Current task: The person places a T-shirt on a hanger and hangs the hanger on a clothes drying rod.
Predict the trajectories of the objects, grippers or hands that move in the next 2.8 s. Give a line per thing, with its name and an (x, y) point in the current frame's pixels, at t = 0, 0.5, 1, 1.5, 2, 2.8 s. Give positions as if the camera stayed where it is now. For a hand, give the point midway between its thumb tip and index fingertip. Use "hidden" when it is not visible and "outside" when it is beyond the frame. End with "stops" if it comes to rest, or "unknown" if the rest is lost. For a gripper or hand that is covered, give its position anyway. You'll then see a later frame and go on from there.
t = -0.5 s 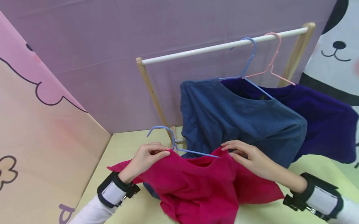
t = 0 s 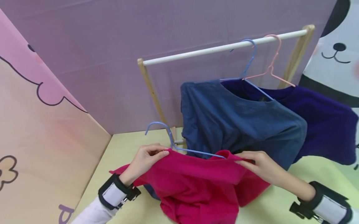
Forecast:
magenta T-shirt: (197, 188) (199, 191) (203, 191) (212, 187) (233, 170) (224, 133)
light blue hanger: (174, 147) (186, 154) (201, 147) (202, 140) (231, 110) (229, 61)
left hand: (170, 152) (181, 157) (180, 156) (174, 151) (162, 147) (165, 153)
right hand: (235, 160) (222, 164) (235, 164) (251, 163) (284, 137) (267, 95)

